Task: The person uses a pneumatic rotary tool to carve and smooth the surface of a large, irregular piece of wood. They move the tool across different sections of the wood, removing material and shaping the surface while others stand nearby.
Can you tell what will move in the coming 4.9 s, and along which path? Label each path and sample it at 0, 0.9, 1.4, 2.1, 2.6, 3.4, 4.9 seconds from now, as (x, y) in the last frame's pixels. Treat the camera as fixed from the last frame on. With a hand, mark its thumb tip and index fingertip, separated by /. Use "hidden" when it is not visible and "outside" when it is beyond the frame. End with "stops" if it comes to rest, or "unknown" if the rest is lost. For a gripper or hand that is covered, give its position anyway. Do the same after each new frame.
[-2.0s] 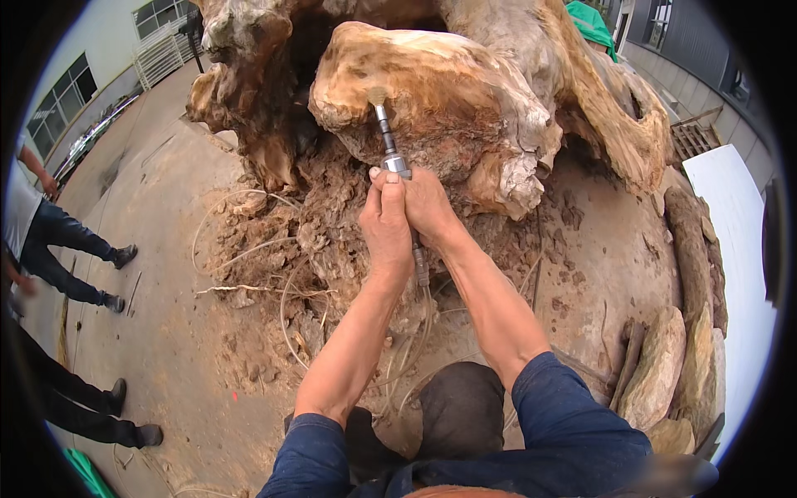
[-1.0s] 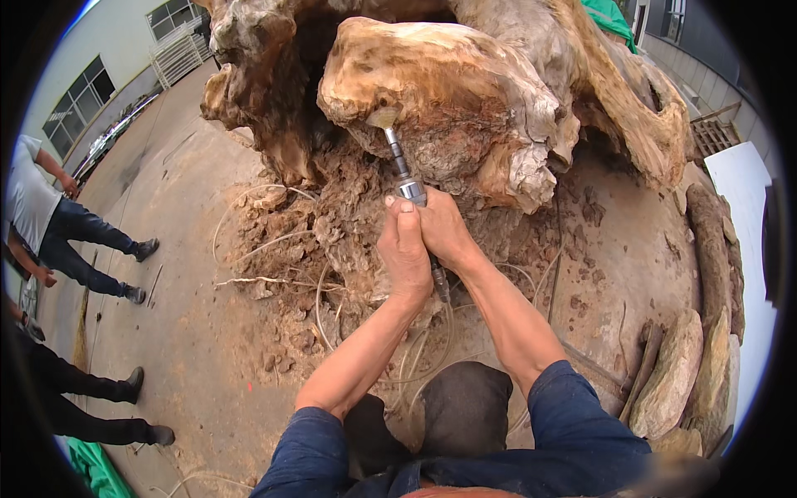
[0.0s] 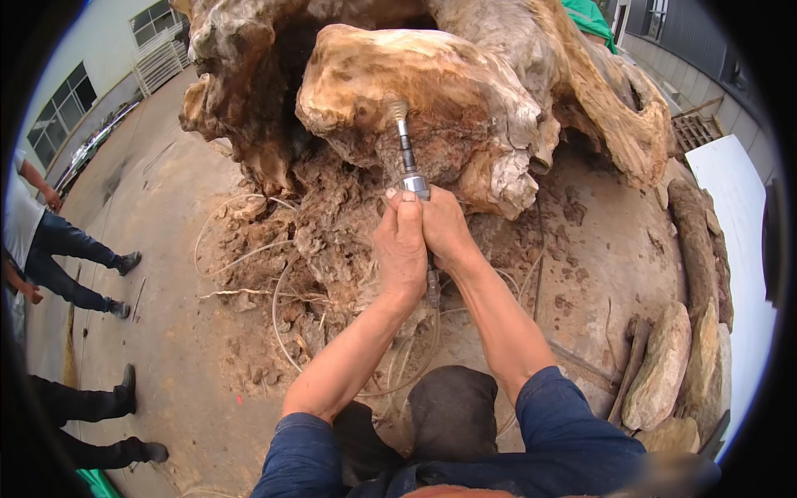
pneumatic rotary tool with wire brush: (416, 188) (459, 209) (462, 211) (490, 218) (489, 212) (480, 203) (497, 224)
left hand: (408, 194)/(420, 200) (455, 214)/(457, 229) (463, 209)/(462, 232) (494, 218)/(490, 235) (490, 210)/(488, 229) (477, 200)/(477, 218) (489, 264)/(483, 242)
right hand: (393, 190)/(401, 210) (439, 211)/(441, 231) (444, 212)/(440, 230) (474, 220)/(467, 231) (473, 213)/(467, 226) (462, 202)/(456, 213) (477, 226)/(473, 240)

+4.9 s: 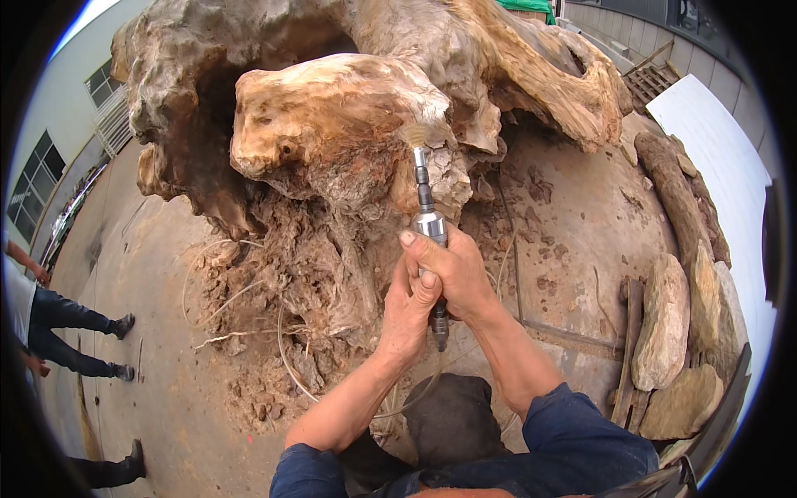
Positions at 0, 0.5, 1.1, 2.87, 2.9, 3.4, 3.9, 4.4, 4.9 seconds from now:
pneumatic rotary tool with wire brush: (431, 228) (391, 182) (410, 222) (410, 218) (410, 220) (373, 177) (384, 224) (356, 188) (392, 227)
left hand: (423, 270)/(427, 247) (383, 219)/(409, 253) (402, 253)/(429, 284) (398, 253)/(426, 279) (401, 255)/(428, 279) (363, 215)/(397, 243) (378, 256)/(410, 279) (347, 225)/(386, 248) (385, 257)/(416, 280)
right hand: (408, 236)/(412, 248) (365, 183)/(368, 196) (387, 216)/(396, 237) (383, 220)/(393, 232) (386, 221)/(396, 234) (351, 184)/(359, 199) (364, 230)/(375, 238) (335, 199)/(350, 207) (370, 233)/(382, 240)

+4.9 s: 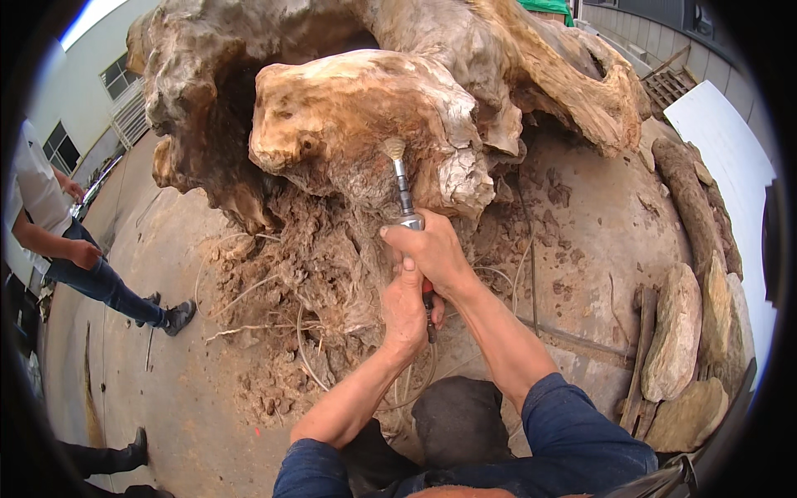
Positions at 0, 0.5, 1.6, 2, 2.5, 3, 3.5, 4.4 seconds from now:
pneumatic rotary tool with wire brush: (412, 227) (372, 176) (378, 186) (404, 206) (398, 206) (398, 206) (380, 212) (370, 201)
left hand: (404, 257)/(434, 281) (364, 213)/(404, 239) (371, 220)/(410, 243) (398, 241)/(431, 267) (394, 247)/(431, 266) (392, 239)/(426, 264) (375, 247)/(410, 271) (365, 231)/(402, 255)
right hand: (390, 232)/(402, 239) (353, 189)/(365, 199) (360, 196)/(376, 212) (383, 216)/(395, 224) (376, 218)/(392, 226) (376, 217)/(390, 227) (358, 223)/(371, 233) (352, 211)/(364, 223)

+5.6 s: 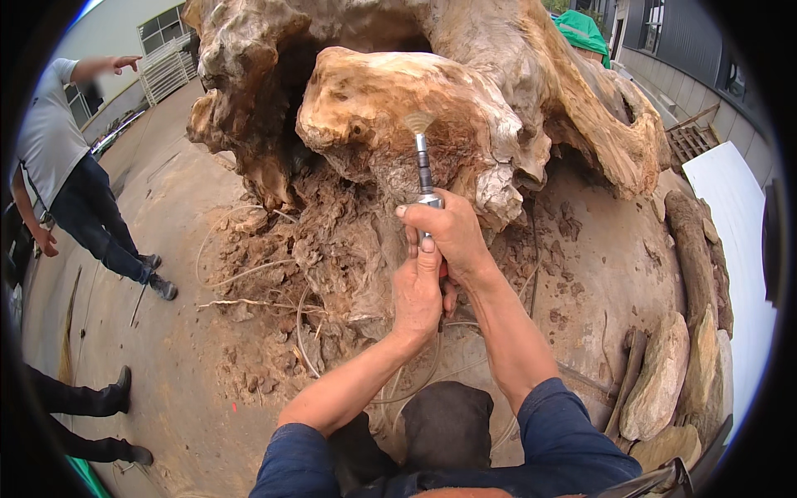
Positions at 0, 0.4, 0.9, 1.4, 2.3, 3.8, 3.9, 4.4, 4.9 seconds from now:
pneumatic rotary tool with wire brush: (428, 207) (379, 184) (392, 189) (411, 204) (471, 220) (434, 211) (413, 216) (377, 215) (368, 213)
left hand: (424, 239)/(447, 268) (373, 206)/(405, 237) (382, 215)/(411, 244) (400, 226)/(424, 259) (460, 245)/(475, 282) (431, 242)/(454, 275) (410, 246)/(438, 279) (372, 236)/(402, 266) (362, 232)/(389, 265)
right hand: (405, 210)/(416, 221) (359, 187)/(371, 200) (372, 195)/(383, 207) (390, 206)/(403, 220) (449, 216)/(455, 228) (411, 214)/(420, 221) (390, 219)/(400, 226) (360, 215)/(367, 225) (352, 213)/(359, 224)

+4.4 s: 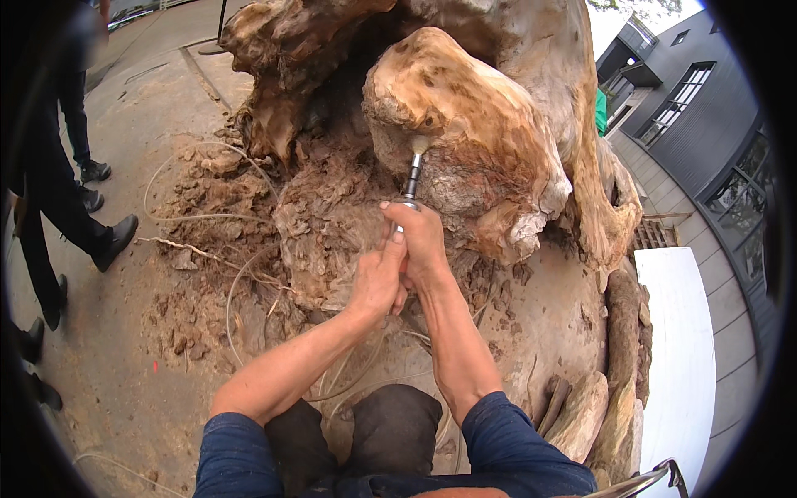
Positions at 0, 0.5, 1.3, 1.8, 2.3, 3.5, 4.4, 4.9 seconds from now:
left hand: (395, 231)/(409, 269) (387, 223)/(398, 265) (388, 223)/(393, 269) stops
right hand: (389, 205)/(391, 217) (381, 199)/(381, 213) (382, 199)/(383, 210) (378, 209)/(378, 222) (379, 201)/(381, 210) (374, 206)/(377, 217) (374, 212)/(378, 223) (377, 207)/(379, 217)

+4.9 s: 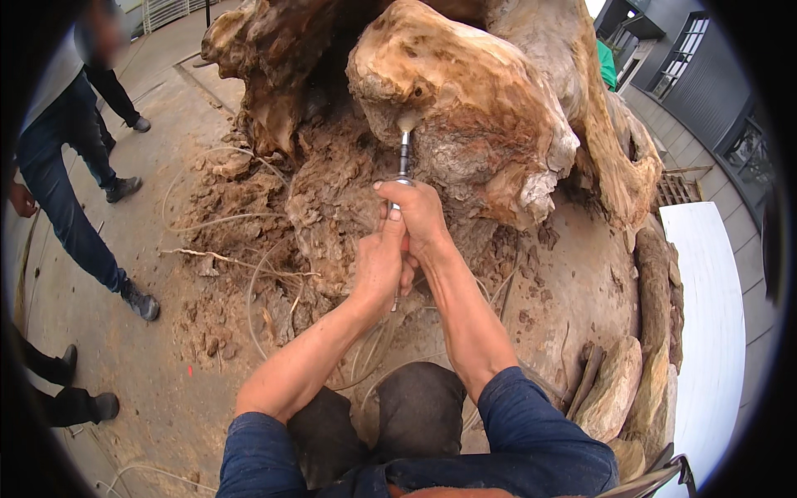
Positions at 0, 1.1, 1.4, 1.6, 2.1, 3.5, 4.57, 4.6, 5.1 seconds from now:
pneumatic rotary tool with wire brush: (402, 189) (417, 173) (416, 180) (407, 181) (359, 187) (396, 176) (416, 177) stops
left hand: (391, 208)/(410, 249) (406, 194)/(408, 243) (407, 199)/(413, 249) (399, 199)/(408, 248) (348, 209)/(368, 253) (385, 195)/(394, 243) (404, 198)/(413, 247) stops
right hand: (383, 186)/(387, 196) (398, 163)/(400, 177) (395, 174)/(399, 186) (388, 175)/(389, 187) (338, 185)/(344, 197) (376, 173)/(380, 185) (396, 171)/(399, 187) stops

